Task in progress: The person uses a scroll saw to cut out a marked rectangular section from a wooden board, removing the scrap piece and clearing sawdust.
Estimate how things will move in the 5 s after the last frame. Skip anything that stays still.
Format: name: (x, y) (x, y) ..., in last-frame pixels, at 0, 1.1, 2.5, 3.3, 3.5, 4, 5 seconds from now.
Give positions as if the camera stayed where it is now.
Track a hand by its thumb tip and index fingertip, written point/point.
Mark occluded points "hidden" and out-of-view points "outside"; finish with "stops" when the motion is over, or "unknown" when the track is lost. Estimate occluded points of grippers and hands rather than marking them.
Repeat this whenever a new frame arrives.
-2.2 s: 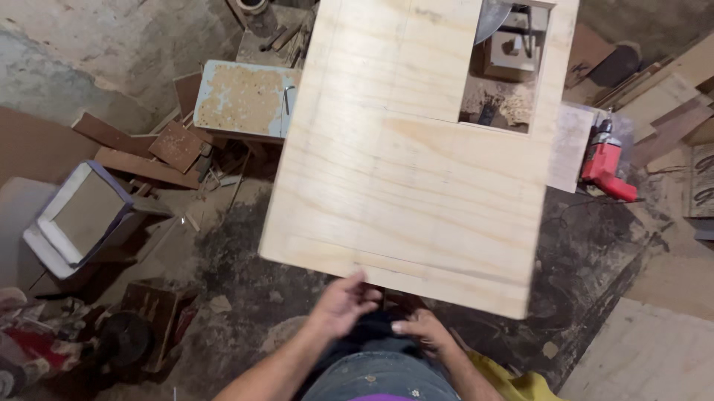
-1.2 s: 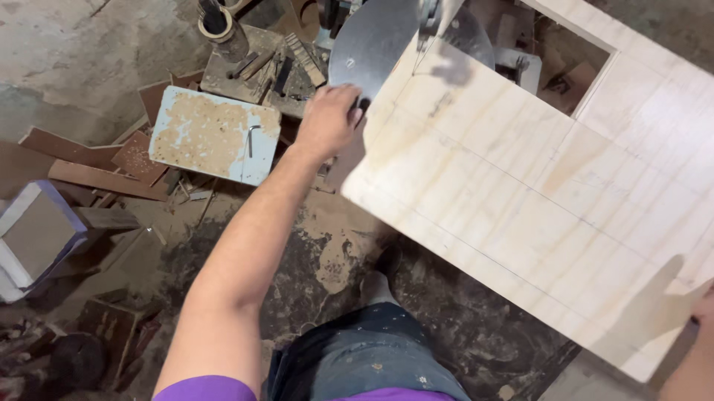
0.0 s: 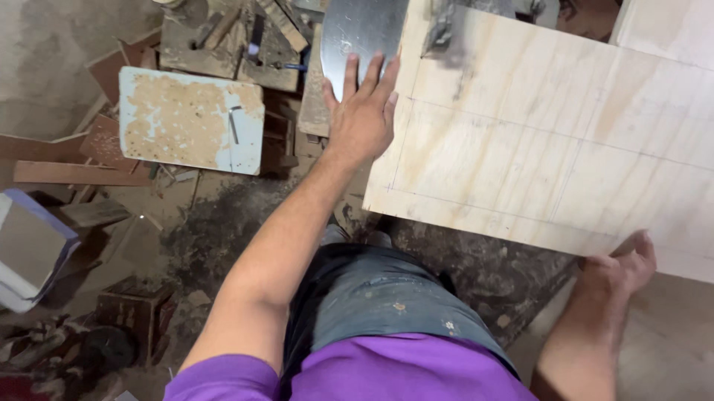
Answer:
marked plywood board with rectangular cutout: (598, 98) (607, 104) (602, 72) (606, 67) (606, 70) (611, 75) (606, 60)
left hand: (392, 101)/(394, 65) (386, 176)/(380, 144) (389, 176)/(378, 142) (391, 174)/(379, 141) (389, 174)/(378, 140) (389, 173)/(379, 139) (393, 167)/(382, 133)
right hand: (646, 236)/(632, 218) (649, 238)/(638, 231) (665, 206)/(653, 198) (680, 201)/(666, 198) (677, 206)/(662, 203) (669, 214)/(654, 213) (674, 197)/(663, 190)

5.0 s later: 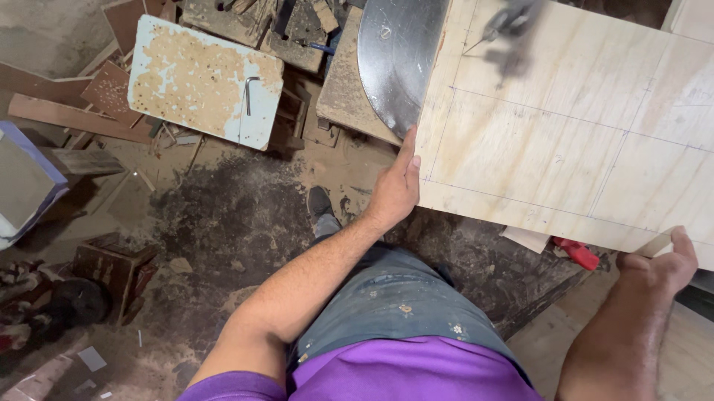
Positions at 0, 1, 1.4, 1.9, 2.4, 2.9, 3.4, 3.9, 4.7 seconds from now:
marked plywood board with rectangular cutout: (643, 85) (642, 77) (647, 75) (648, 72) (650, 67) (650, 69) (650, 67) (651, 66) (646, 128)
left hand: (417, 161)/(411, 126) (418, 160)/(410, 125) (418, 156)/(410, 122) (418, 152)/(410, 116) (418, 148)/(410, 112) (418, 145)/(412, 110) (418, 139)/(411, 106) (418, 135)/(410, 103) (409, 130)/(404, 103)
right hand: (680, 228)/(669, 221) (677, 207)/(656, 182) (688, 216)/(664, 197) (693, 212)/(668, 199) (690, 210)/(673, 202) (689, 208)/(673, 201) (687, 209)/(674, 201) (686, 208)/(672, 199) (624, 276)/(609, 270)

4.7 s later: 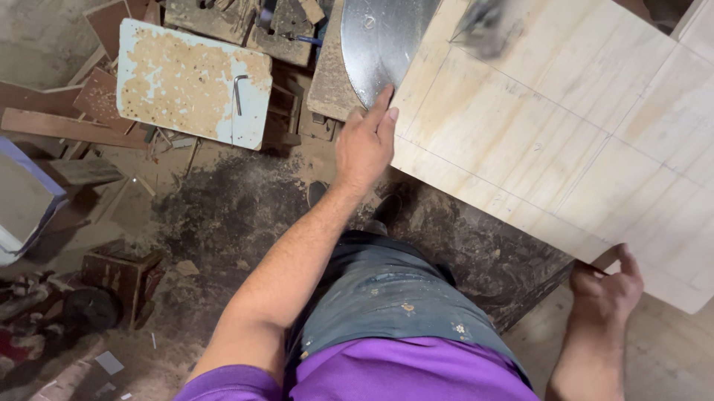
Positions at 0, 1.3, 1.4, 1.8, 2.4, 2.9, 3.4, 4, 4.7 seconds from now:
marked plywood board with rectangular cutout: (641, 91) (641, 130) (640, 123) (646, 105) (641, 81) (638, 92) (631, 84) (622, 118) (579, 167)
left hand: (395, 114)/(388, 87) (401, 102)/(407, 70) (400, 102)/(407, 70) (399, 98)/(404, 66) (396, 119)/(400, 86) (379, 110)/(387, 79) (369, 102)/(378, 73) (366, 94)/(374, 66) (336, 74)/(300, 38)
right hand: (629, 248)/(614, 243) (595, 274)/(589, 265) (598, 271)/(593, 262) (610, 257)/(605, 248) (635, 240)/(626, 231) outside/(703, 286) outside outside (652, 298)/(637, 288)

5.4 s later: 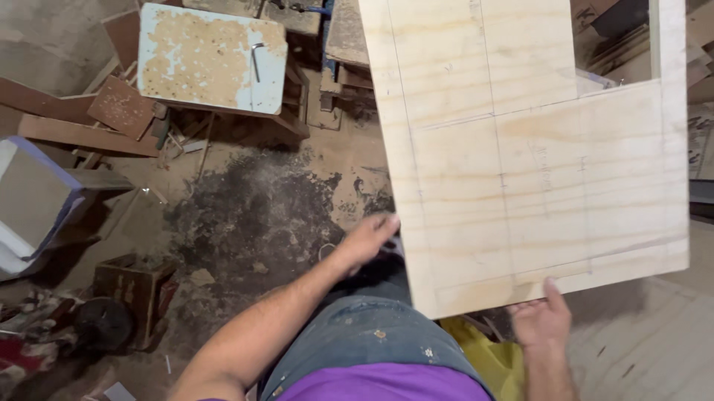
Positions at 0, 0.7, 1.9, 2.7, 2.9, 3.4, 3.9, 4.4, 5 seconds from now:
marked plywood board with rectangular cutout: (535, 109) (478, 111) (474, 114) (478, 116) (484, 115) (487, 115) (486, 114) stops
left hand: (396, 219)/(399, 220) (330, 204)/(343, 211) (327, 209)/(334, 219) (332, 215)/(337, 225) (340, 219)/(345, 226) (346, 225)/(351, 231) (344, 224)/(349, 228) (336, 219)/(340, 227) (336, 216)/(339, 225)
right hand: (550, 280)/(529, 270) (583, 282)/(563, 270) (585, 261)/(566, 273) (592, 262)/(574, 275) (602, 256)/(589, 273) (611, 252)/(598, 266) (610, 255)/(595, 268) (598, 259)/(582, 272) (599, 260)/(580, 272)

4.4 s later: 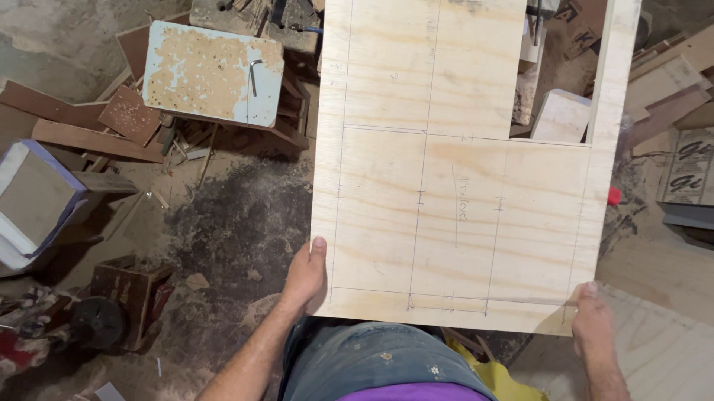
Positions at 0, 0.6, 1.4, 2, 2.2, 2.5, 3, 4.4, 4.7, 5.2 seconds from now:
left hand: (318, 240)/(324, 246) (318, 236)/(324, 244) (319, 234)/(324, 241) (314, 251)/(331, 257) (315, 251)/(325, 259) (319, 251)/(328, 259) (330, 260)/(340, 266) (322, 252)/(331, 260) (323, 251)/(333, 257) (314, 248)/(322, 255)
right hand: (590, 284)/(575, 296) (591, 285)/(573, 296) (587, 286)/(565, 291) (585, 285)/(563, 291) (585, 284)/(565, 290) (591, 277)/(572, 287) (605, 273)/(589, 283) (602, 276)/(585, 285) (602, 276)/(588, 285) (592, 283)/(569, 288)

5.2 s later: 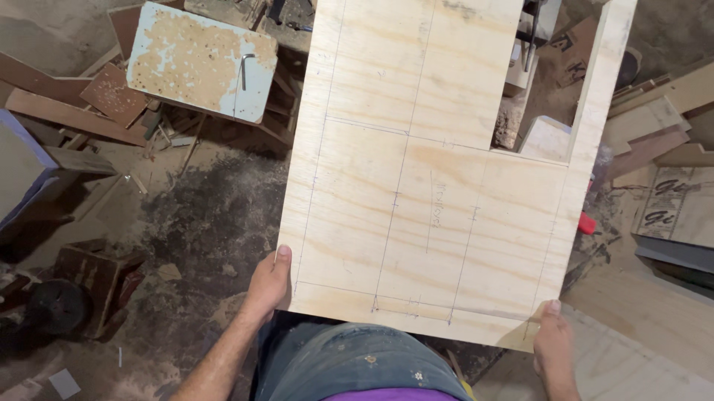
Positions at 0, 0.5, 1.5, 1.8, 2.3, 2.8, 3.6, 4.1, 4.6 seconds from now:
marked plywood board with rectangular cutout: (448, 143) (454, 140) (454, 134) (453, 132) (454, 129) (456, 127) (458, 124) stops
left hand: (283, 246)/(292, 255) (291, 252)/(299, 259) (293, 247)/(301, 254) (291, 245)/(302, 252) (291, 240)/(300, 248) (292, 239)/(302, 246) (293, 236)/(303, 243) stops
right hand: (555, 302)/(533, 306) (562, 300)/(549, 304) (566, 291)/(550, 295) (564, 289)/(547, 292) (564, 288)/(546, 292) (566, 288)/(545, 292) (568, 285)/(549, 288) stops

